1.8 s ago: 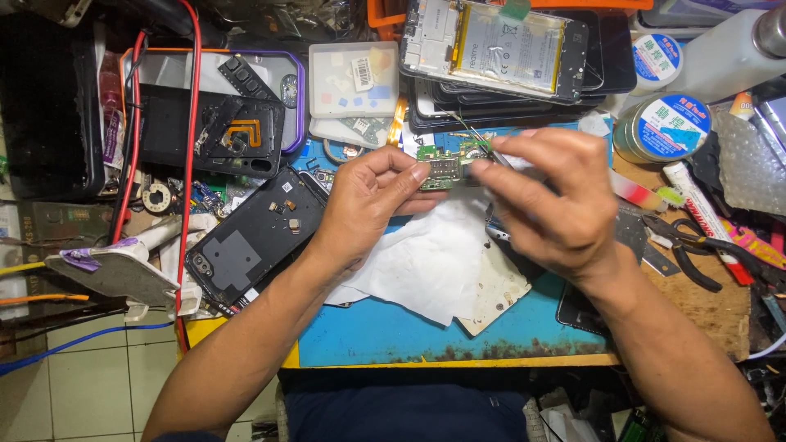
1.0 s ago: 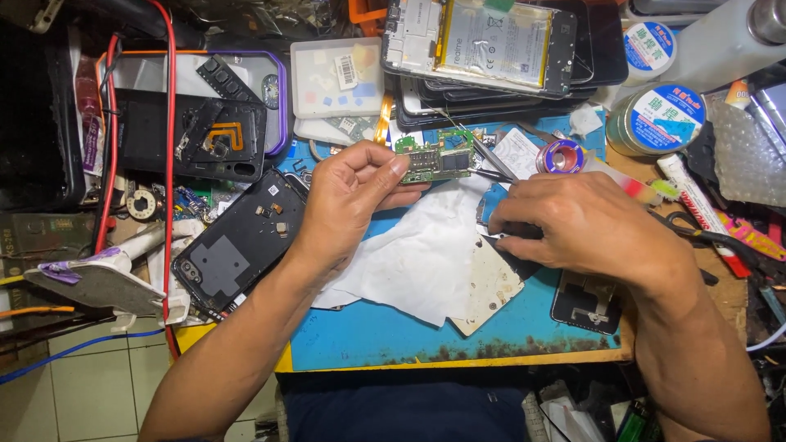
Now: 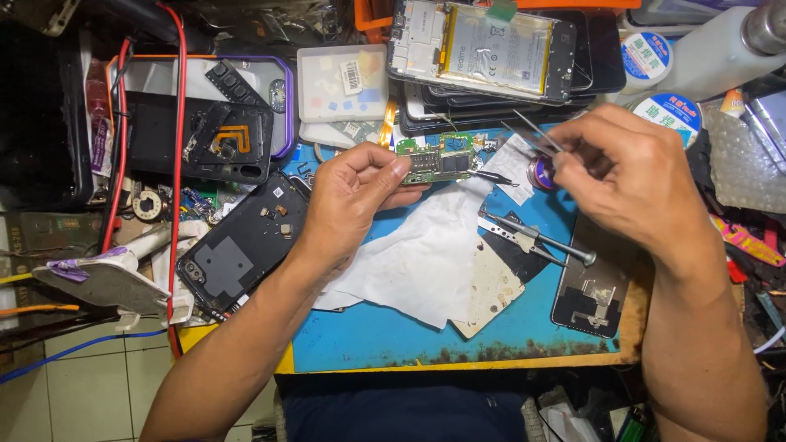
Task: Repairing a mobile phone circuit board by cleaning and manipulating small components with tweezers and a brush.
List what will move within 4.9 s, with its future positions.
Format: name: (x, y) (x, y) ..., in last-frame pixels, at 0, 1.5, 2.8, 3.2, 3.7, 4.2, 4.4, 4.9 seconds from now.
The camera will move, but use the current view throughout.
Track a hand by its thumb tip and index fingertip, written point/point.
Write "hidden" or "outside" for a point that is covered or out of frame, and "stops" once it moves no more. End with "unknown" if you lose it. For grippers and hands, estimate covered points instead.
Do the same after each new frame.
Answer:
metal tweezers: (540, 139) (498, 171) stops
right hand: (566, 152)/(553, 142) (509, 178)/(524, 168) (510, 172)/(523, 173) (511, 172)/(523, 173) (511, 173)/(525, 176) (511, 170)/(525, 176) (512, 171)/(526, 177) (509, 176)/(523, 172)

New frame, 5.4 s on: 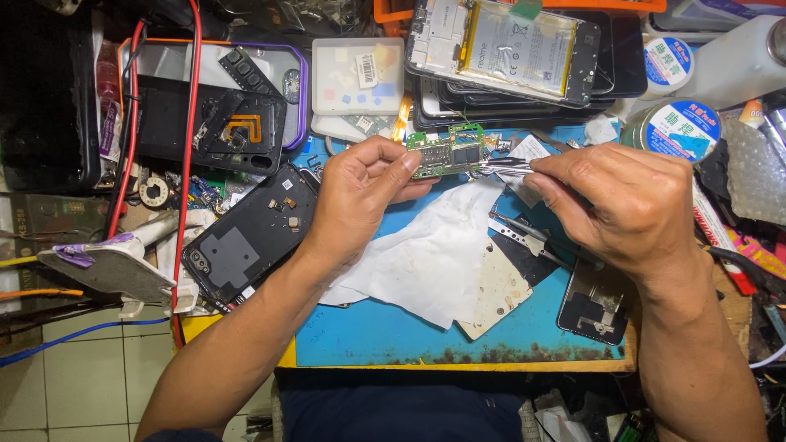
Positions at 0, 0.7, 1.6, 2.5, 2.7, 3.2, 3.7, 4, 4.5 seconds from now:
green phone circuit board: (448, 156) (448, 157) (454, 167) (451, 168) (456, 171) (456, 173) (447, 155) stops
metal tweezers: (522, 171) (519, 180) (447, 241) (479, 229) (482, 229) (476, 232) (510, 186) (518, 173) (518, 172)
left hand: (415, 160)/(419, 164) (415, 161)/(420, 168) (423, 169)/(427, 177) (423, 166)/(424, 181) (426, 170)/(428, 184) (427, 173)/(428, 186) (412, 156)/(417, 167) (405, 152)/(412, 162) (408, 155)/(413, 162)
right hand: (529, 169)/(541, 172) (519, 182)/(543, 176) (435, 235)/(430, 181) (474, 205)/(470, 165) (500, 180)/(474, 168) (501, 187)/(472, 171) (513, 194)/(514, 162) (509, 173)/(535, 169) (515, 165)/(546, 172)

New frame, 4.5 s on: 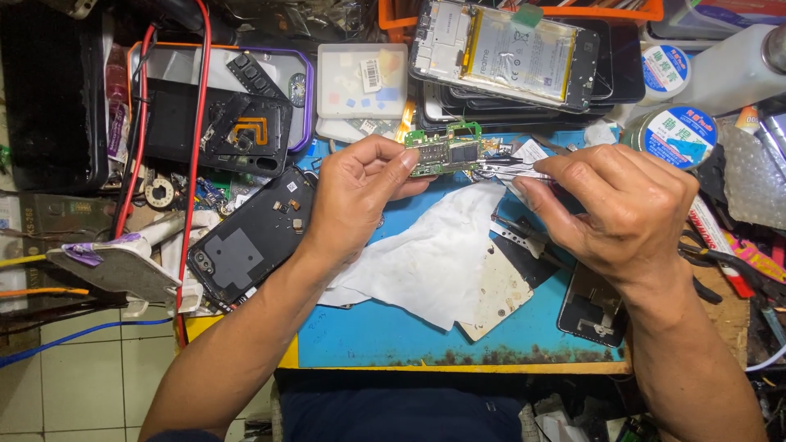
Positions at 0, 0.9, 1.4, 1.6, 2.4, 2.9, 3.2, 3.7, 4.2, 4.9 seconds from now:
green phone circuit board: (446, 153) (448, 156) (449, 159) (449, 158) (449, 159) (449, 159) (449, 160) (449, 159) (452, 159) (460, 165)
metal tweezers: (521, 174) (520, 171) (521, 171) (520, 170) (521, 172) (521, 172) (521, 172) (521, 171) (521, 185) (591, 256)
left hand: (412, 157)/(417, 164) (415, 158)/(419, 169) (418, 160)/(422, 173) (417, 162)/(422, 174) (417, 162)/(422, 171) (417, 161)/(422, 171) (416, 161)/(422, 170) (415, 161)/(421, 170) (419, 162)/(425, 165) (431, 165)/(429, 172)
right hand: (518, 168)/(548, 175) (515, 166)/(543, 171) (518, 164)/(543, 172) (518, 163)/(542, 174) (517, 164)/(543, 175) (518, 163)/(542, 174) (517, 165)/(541, 173) (516, 165)/(541, 173) (532, 188)/(563, 185) (696, 250)/(703, 231)

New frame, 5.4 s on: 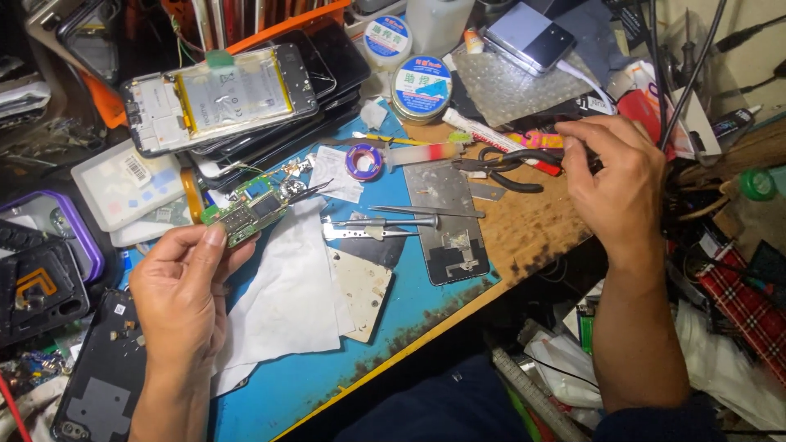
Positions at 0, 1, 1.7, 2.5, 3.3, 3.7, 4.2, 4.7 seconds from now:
pink and yellow toothbrush: (543, 140) (543, 128) outside outside (372, 117) (279, 238) (285, 229) (292, 229)
left hand: (218, 232)/(223, 233) (217, 232)/(226, 237) (222, 236)/(231, 239) (223, 238)/(234, 242) stops
right hand: (574, 139)/(560, 125) (555, 152)/(547, 119) (538, 3)/outside (527, 11)/outside (425, 132)/(411, 103) (330, 223)/(298, 223) (334, 214)/(309, 211) (345, 213)/(322, 209)

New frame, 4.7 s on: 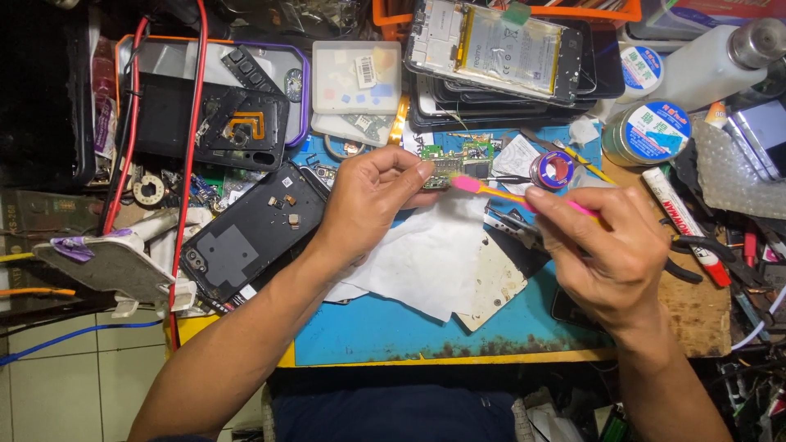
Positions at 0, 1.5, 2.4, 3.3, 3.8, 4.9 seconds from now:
metal tweezers: hidden (527, 175) (500, 177) stops
pink and yellow toothbrush: (516, 198) (676, 238) stops
right hand: (543, 207)/(535, 194) (531, 177)/(542, 163) (510, 188)/(515, 178) (510, 186)/(514, 179) (511, 186)/(514, 182) (516, 186)/(515, 184)

